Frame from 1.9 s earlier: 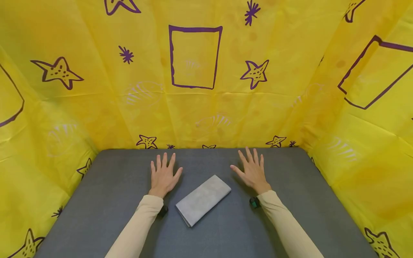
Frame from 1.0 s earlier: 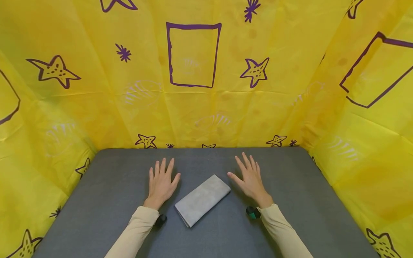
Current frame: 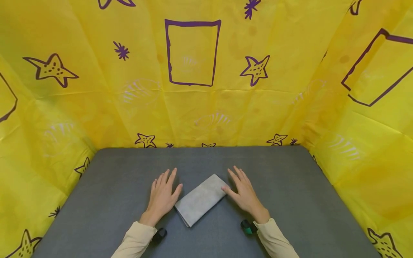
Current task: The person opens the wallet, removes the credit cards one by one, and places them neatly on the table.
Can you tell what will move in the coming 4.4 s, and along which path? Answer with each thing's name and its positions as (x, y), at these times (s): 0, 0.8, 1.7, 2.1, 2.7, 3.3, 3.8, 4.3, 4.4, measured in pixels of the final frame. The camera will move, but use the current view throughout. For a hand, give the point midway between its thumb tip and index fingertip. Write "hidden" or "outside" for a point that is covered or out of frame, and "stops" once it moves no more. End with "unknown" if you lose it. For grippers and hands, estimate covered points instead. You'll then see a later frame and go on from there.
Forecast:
gray long wallet: (203, 200) (203, 200) (205, 201) (207, 203) (207, 206) stops
left hand: (175, 178) (186, 196) (189, 212) (188, 212) (187, 212) (185, 215) (186, 215) (185, 210) (184, 208)
right hand: (223, 180) (218, 191) (220, 197) (223, 204) (227, 213) (229, 221) (229, 222) (229, 214) (229, 211)

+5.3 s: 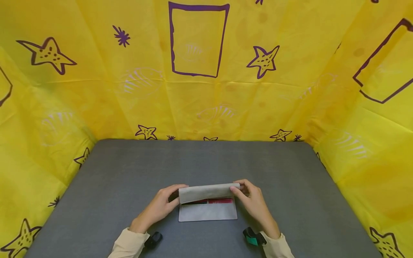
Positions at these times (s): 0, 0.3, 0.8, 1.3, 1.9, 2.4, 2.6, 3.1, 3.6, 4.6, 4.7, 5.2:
gray long wallet: (208, 202) (208, 201) (208, 201) (208, 202) (208, 201) (208, 196) (207, 195) (207, 193) (207, 192) (216, 196) stops
yellow credit card: hidden hidden hidden hidden hidden (195, 195) (195, 195) (195, 195) (195, 195) (203, 198) stops
pink credit card: hidden hidden hidden hidden (194, 198) (194, 198) (194, 198) (194, 198) (194, 198) (203, 203) stops
left hand: (183, 195) (182, 192) (181, 190) (178, 189) (179, 191) (178, 180) (176, 180) (179, 182) (179, 184) (187, 189) stops
right hand: (230, 188) (232, 184) (234, 184) (234, 190) (234, 186) (233, 178) (233, 175) (230, 180) (227, 182) (236, 187) stops

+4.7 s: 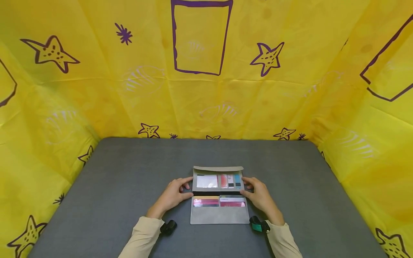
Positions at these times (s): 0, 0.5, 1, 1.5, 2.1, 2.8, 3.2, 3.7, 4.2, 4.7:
left hand: (190, 188) (191, 189) (191, 189) (191, 189) (192, 191) (196, 200) (195, 200) (194, 199) (193, 199) (194, 203)

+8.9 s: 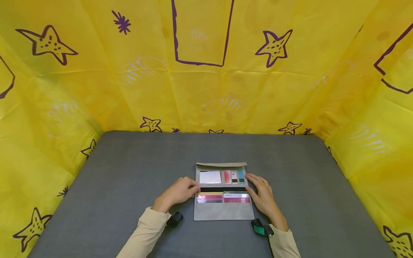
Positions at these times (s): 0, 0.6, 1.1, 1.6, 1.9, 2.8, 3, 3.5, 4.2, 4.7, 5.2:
yellow credit card: (210, 193) (211, 194) (211, 193) (211, 195) (211, 193) (210, 191) (210, 191) (207, 184) (206, 184) (198, 182) (187, 176)
left hand: (196, 193) (196, 196) (196, 197) (196, 199) (195, 196) (195, 195) (195, 194) (193, 182) (197, 185) (189, 184) (176, 176)

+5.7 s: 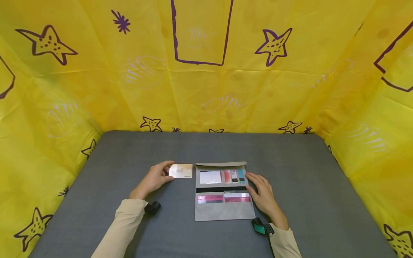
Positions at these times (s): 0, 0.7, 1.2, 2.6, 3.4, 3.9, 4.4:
left hand: (170, 171) (168, 164) (170, 165) (183, 177) (196, 195) (198, 199) (198, 200)

